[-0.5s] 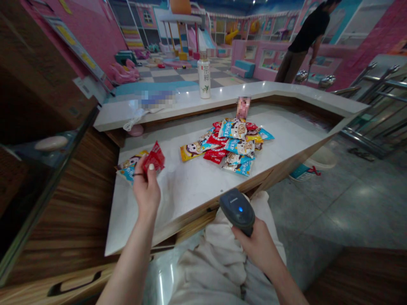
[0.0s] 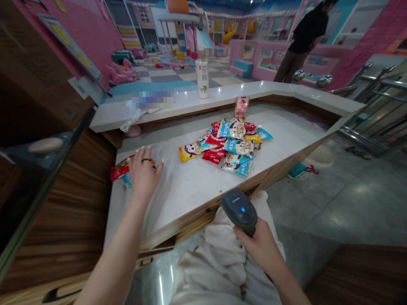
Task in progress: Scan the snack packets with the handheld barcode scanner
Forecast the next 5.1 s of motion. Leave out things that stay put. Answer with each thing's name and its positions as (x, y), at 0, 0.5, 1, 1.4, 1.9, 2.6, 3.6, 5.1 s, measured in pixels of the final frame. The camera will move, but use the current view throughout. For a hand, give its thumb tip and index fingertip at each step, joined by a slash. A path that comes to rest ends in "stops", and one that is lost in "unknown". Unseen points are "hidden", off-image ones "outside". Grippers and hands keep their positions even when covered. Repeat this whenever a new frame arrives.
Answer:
red snack packet: (122, 169) (130, 164) stops
yellow snack packet: (190, 151) (197, 149) (189, 164) (199, 175) (207, 181) (195, 175) (153, 148) (153, 148)
blue snack packet: (231, 129) (231, 129) (231, 129) (231, 129) (231, 129) (231, 129) (235, 128) (206, 174)
left hand: (160, 162)/(146, 148) (197, 155)/(195, 143) (189, 172)/(188, 161) (191, 174)/(198, 171) (201, 180)/(207, 177) (189, 175)/(191, 170) (226, 140)/(232, 127) (199, 175)/(204, 173)

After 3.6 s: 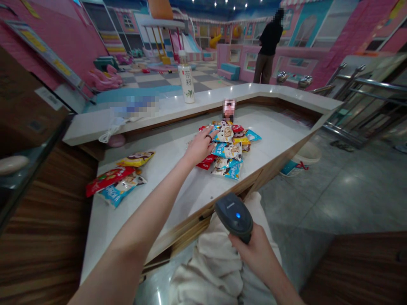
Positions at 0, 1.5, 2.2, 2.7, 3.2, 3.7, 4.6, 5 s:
dark gray barcode scanner: (234, 217) (229, 217) (226, 214) stops
blue snack packet: (221, 132) (194, 183) (195, 185) (194, 185) (191, 186) (192, 186) (149, 183) (140, 193)
left hand: (214, 145)/(218, 131) (187, 184)/(193, 181) (198, 191)/(196, 185) (197, 191)/(195, 184) (196, 190)/(191, 182) (198, 192)/(192, 183) (152, 195)/(144, 180) (144, 206)/(140, 188)
right hand: (231, 233)/(231, 235) (225, 234)/(223, 234) (222, 232)/(218, 227) (223, 232)/(219, 228) (221, 233)/(218, 227) (218, 231)/(215, 225) (220, 234)/(220, 234) (220, 233)/(218, 230)

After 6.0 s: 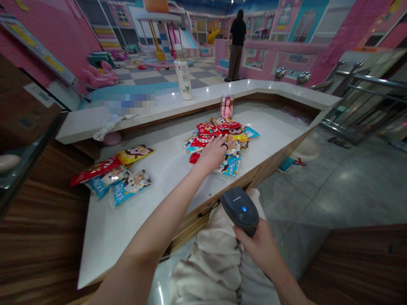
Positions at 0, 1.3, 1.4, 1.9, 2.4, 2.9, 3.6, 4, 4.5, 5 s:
dark gray barcode scanner: (240, 210) (223, 198) (222, 198) (220, 201) (221, 201) (224, 203) (229, 205) stops
blue snack packet: (231, 148) (190, 178) (190, 180) (191, 179) (190, 180) (178, 180) (103, 189) (108, 186) stops
red snack packet: (203, 141) (203, 141) (203, 141) (203, 141) (203, 141) (203, 141) (203, 141) (203, 141) (206, 142) (194, 153)
left hand: (221, 154)/(232, 140) (194, 182)/(191, 177) (196, 183)/(192, 176) (196, 184)/(193, 177) (196, 184)/(193, 177) (180, 181)/(180, 177) (158, 177)/(145, 161) (199, 155)/(203, 140) (203, 144)/(209, 136) (183, 155)/(188, 151)
right hand: (236, 225)/(232, 223) (220, 213)/(219, 211) (219, 214)/(217, 209) (218, 217)/(216, 215) (218, 216)/(217, 215) (220, 220)/(219, 218) (225, 221)/(224, 222) stops

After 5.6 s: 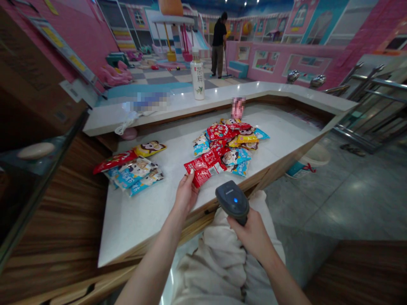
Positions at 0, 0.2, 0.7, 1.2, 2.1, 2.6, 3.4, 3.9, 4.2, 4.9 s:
dark gray barcode scanner: (233, 201) (233, 201) (234, 201) (237, 203) (245, 204) (252, 203) (248, 202) (235, 202) (228, 207) (234, 207)
red snack packet: (205, 167) (205, 167) (205, 167) (186, 167) (130, 167) stops
blue snack packet: (237, 157) (237, 157) (237, 157) (237, 157) (237, 157) (241, 157) (214, 158) (210, 171) (210, 171) (191, 170)
right hand: (230, 216)/(228, 213) (230, 216)/(228, 213) (231, 218)/(228, 215) (233, 218)/(231, 218) (242, 220)/(240, 219) (246, 218)/(246, 218) (243, 216)/(241, 218) (233, 218)/(230, 214) (227, 221)/(223, 216) (232, 223)/(230, 222)

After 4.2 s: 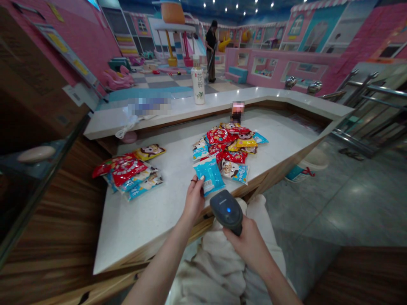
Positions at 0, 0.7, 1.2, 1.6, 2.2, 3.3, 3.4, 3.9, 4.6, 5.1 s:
dark gray barcode scanner: (227, 212) (233, 212) (234, 212) (246, 213) (248, 213) (231, 209) (231, 209) (235, 210) stops
blue snack packet: (209, 175) (190, 174) (129, 158) (121, 162) stops
blue snack packet: (235, 172) (235, 172) (235, 172) (235, 172) (234, 180) (207, 174) (207, 174) (193, 170) (162, 158) (162, 158)
left hand: (205, 177)/(205, 172) (186, 178)/(185, 170) (142, 164)/(127, 155) (224, 184)/(229, 169) (233, 192)/(240, 181) (201, 173)/(203, 173) (201, 173)/(203, 173) (187, 170)/(188, 167) (191, 161)/(192, 145) (196, 158)/(197, 146)
right hand: (226, 227)/(223, 221) (231, 228)/(230, 227) (232, 228)/(230, 229) (241, 228)/(240, 230) (243, 228)/(242, 228) (229, 223)/(226, 216) (229, 224)/(226, 217) (233, 225)/(231, 225) stops

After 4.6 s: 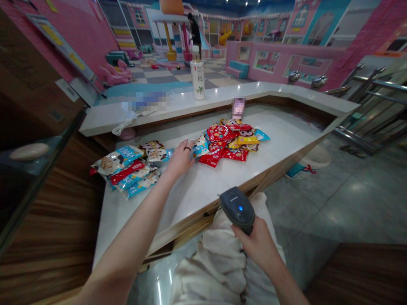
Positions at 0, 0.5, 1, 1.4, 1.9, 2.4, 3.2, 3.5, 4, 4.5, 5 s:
blue snack packet: (200, 147) (199, 142) (201, 170) (206, 176) (206, 176) (184, 160) (159, 153) stops
red snack packet: (212, 155) (212, 155) (212, 155) (212, 155) (212, 155) (212, 155) (212, 155) (217, 152) (200, 154) (205, 174) (205, 173)
left hand: (191, 159)/(192, 142) (196, 155)/(196, 143) (194, 174)/(193, 169) (200, 176)/(201, 172) (201, 177)/(202, 172) (184, 165)/(183, 157) (207, 161)/(207, 143) (213, 160)/(218, 146) (194, 155)/(196, 154) (194, 172)/(199, 170) (196, 172)/(199, 172)
right hand: (235, 224)/(233, 223) (235, 224)/(233, 222) (233, 226)/(230, 224) (229, 225)/(226, 219) (231, 226)/(230, 225) (234, 226)/(232, 226) (235, 226)/(233, 224) (237, 225)/(235, 224) (236, 225)/(234, 224) (233, 225)/(230, 224) (232, 224)/(229, 222)

